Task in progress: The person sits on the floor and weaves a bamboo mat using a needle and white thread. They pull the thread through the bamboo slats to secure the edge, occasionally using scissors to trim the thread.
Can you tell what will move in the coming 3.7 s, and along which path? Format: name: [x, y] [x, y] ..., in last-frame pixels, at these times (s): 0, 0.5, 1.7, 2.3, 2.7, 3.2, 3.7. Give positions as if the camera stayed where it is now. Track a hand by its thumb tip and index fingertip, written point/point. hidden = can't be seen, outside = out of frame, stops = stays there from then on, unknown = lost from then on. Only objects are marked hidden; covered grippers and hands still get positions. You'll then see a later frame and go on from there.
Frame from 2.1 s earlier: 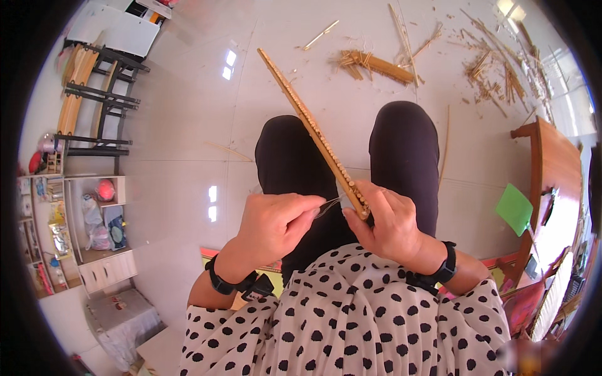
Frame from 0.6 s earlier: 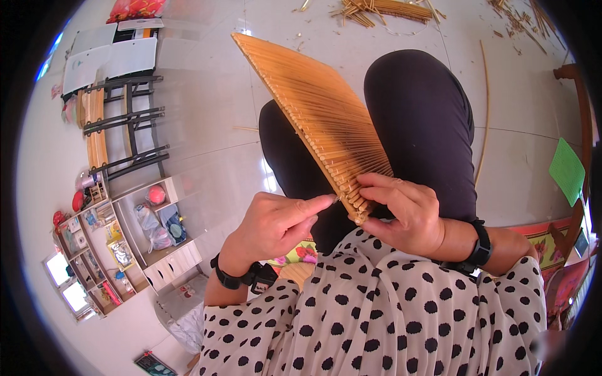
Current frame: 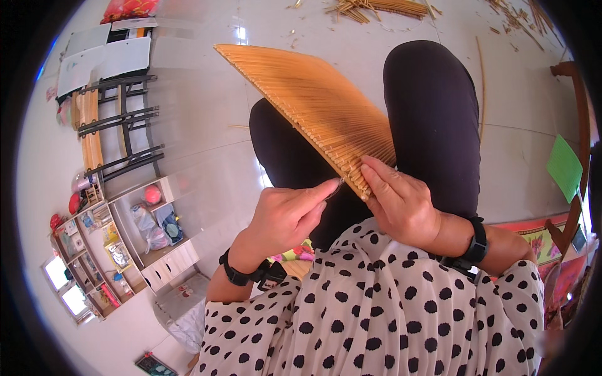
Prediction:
metal sewing needle: [341, 181] [350, 168] [349, 177] [348, 182] [348, 185] [346, 188] [344, 190]
white thread: hidden [346, 184] hidden hidden hidden hidden [327, 201]
left hand: [319, 202]/[336, 179] [329, 191]/[344, 167] [324, 198]/[344, 175] [329, 193]/[342, 178] [331, 196]/[344, 179] [325, 202]/[343, 182] [320, 211]/[341, 185]
right hand: [369, 192]/[367, 166] [376, 179]/[368, 151] [376, 183]/[367, 157] [373, 188]/[366, 162] [370, 191]/[366, 166] stops

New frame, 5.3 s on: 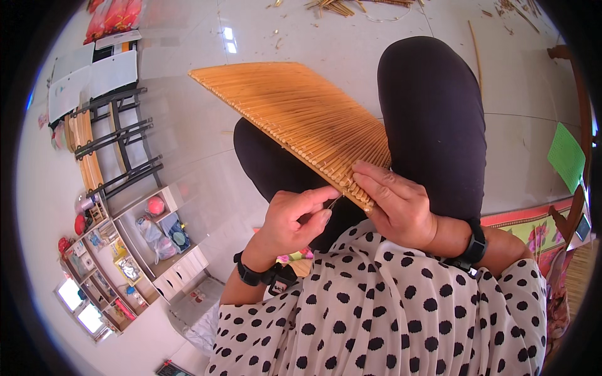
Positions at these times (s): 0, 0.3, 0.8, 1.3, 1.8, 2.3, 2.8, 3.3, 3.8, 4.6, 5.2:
square bamboo mat: [307, 118] [307, 118] [307, 119] [306, 119] [306, 119] [302, 121] [305, 130] [239, 151] [240, 217] [267, 207] [249, 250]
white thread: [332, 204] [330, 204] [328, 209] [325, 213] [325, 210] [349, 207] [343, 195] [330, 168] [321, 292] [257, 203] [317, 258]
left hand: [325, 211]/[338, 191] [322, 214]/[339, 189] [319, 207]/[336, 191] [324, 202]/[335, 192] [325, 200]/[333, 190] [339, 186]/[323, 188] [291, 125]/[298, 116] [236, 146]/[226, 135] [325, 281]/[311, 284] [78, 180]/[90, 178] [301, 251]/[296, 234]
right hand: [369, 197]/[359, 175] [369, 197]/[358, 174] [367, 198]/[358, 175] [367, 198]/[357, 175] [367, 198]/[357, 175] [368, 194]/[358, 171] [361, 163]/[353, 142] [346, 160]/[316, 129] [354, 269]/[331, 268] [387, 255]/[364, 254] [350, 275]/[316, 275]

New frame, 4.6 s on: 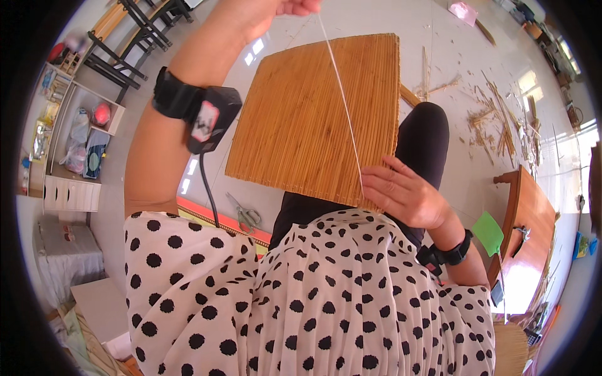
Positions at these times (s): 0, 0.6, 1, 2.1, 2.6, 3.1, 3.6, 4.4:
square bamboo mat: [320, 118] [380, 88] [377, 113] [374, 118] [366, 103] [369, 100] [325, 111] [318, 130]
metal sewing needle: hidden hidden hidden hidden hidden [350, 125] [326, 135] hidden
white thread: [342, 99] [364, 149] [363, 139] [357, 100] [322, 61] [389, 177] [398, 156] [358, 152]
left hand: outside [358, 137]/[370, 120] [335, 126]/[335, 122] [350, 37]/[342, 72] [317, 5]/[316, 29] [377, 153]/[372, 167] [380, 143]/[379, 156] [279, 138]/[277, 136]
right hand: [379, 202]/[370, 188] [400, 152]/[389, 135] [392, 128]/[392, 118] [393, 126]/[386, 117] [385, 95]/[373, 76] [416, 185]/[410, 174] [420, 163]/[409, 157] [417, 157]/[412, 150]

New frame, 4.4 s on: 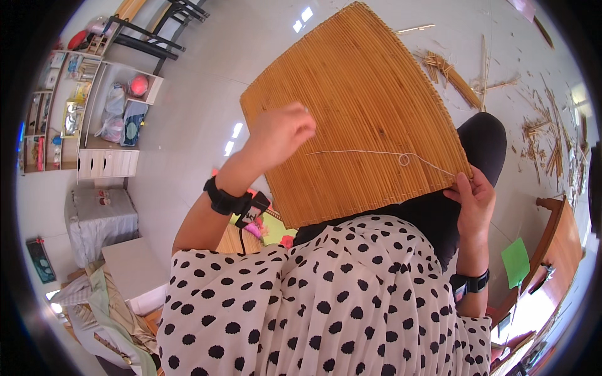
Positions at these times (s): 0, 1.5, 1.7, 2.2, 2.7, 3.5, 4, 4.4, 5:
square bamboo mat: [356, 122] [371, 125] [386, 110] [540, 67] [428, 87] [432, 100] [426, 90] stops
metal sewing needle: hidden [339, 139] [357, 150] [387, 184] [409, 149] [451, 131] [453, 143] [452, 150] [440, 122]
white thread: [395, 155] [406, 133] [418, 146] [513, 162] [440, 171] [438, 148] [454, 162] [448, 184] [444, 139]
left hand: [309, 130]/[307, 128] [319, 107]/[330, 93] [336, 115]/[346, 105] [324, 139]/[294, 139] [379, 108]/[377, 100] [436, 102]/[435, 98] [438, 140]/[436, 130] [421, 182]/[424, 178] [422, 130]/[418, 128]
right hand: [460, 172]/[457, 160] [466, 172]/[457, 160] [484, 176]/[478, 161] unknown

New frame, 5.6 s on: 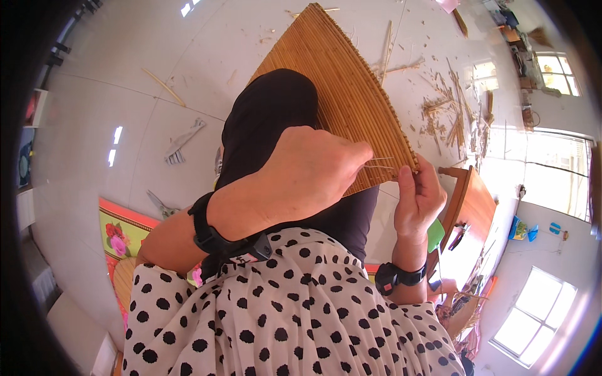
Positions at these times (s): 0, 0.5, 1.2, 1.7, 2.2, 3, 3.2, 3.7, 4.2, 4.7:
square bamboo mat: [339, 99] [341, 96] [342, 96] [352, 93] [345, 110] [306, 103] [307, 104] [312, 108] [324, 108] [324, 105]
metal sewing needle: [382, 158] [385, 169] [390, 172] [385, 169] [348, 164] [299, 166] [301, 165] hidden hidden hidden
white thread: [379, 167] hidden hidden hidden hidden hidden hidden hidden [324, 148] [319, 135]
left hand: [353, 165]/[357, 159] [354, 177]/[358, 170] [360, 179]/[353, 178] [350, 169]/[353, 167] [319, 164]/[339, 160] [279, 171]/[310, 161] [283, 170]/[311, 159] [290, 181]/[308, 173] [299, 170]/[341, 162] [301, 148]/[323, 153]
right hand: [404, 165]/[411, 154] [404, 169]/[412, 156] [402, 169]/[411, 156] [389, 172]/[401, 156] [345, 183]/[357, 164] [329, 187]/[343, 170] [329, 185]/[344, 169] [331, 188]/[345, 171] [339, 182]/[349, 168] [345, 179]/[350, 167]

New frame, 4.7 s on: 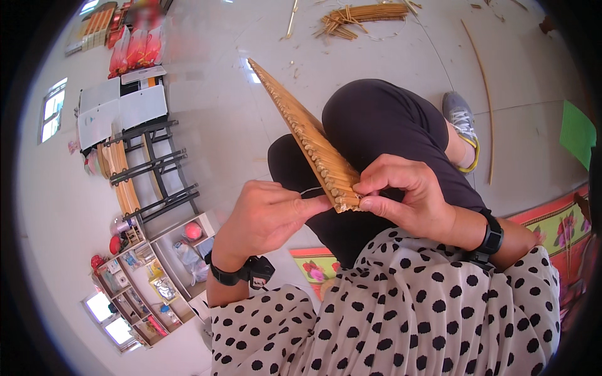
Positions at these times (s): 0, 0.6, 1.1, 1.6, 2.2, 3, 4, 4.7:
square bamboo mat: [315, 146] [317, 144] [315, 145] [319, 147] [312, 158] [334, 154] [255, 215] [241, 238]
white thread: [311, 190] [318, 193] [335, 202] [353, 211] [361, 215] [359, 133] hidden hidden
left hand: [303, 213]/[319, 205] [319, 210]/[327, 200] [321, 207]/[322, 201] [341, 193]/[323, 186] [328, 213]/[311, 206] [300, 237]/[293, 237] [247, 206]/[215, 236] [271, 260]/[245, 284]
right hand: [361, 206]/[358, 192] [362, 206]/[355, 193] [363, 205]/[356, 193] [366, 197]/[361, 184] [365, 174]/[346, 183] [377, 75]/[352, 73] [277, 181]/[265, 137] [279, 237]/[265, 218]

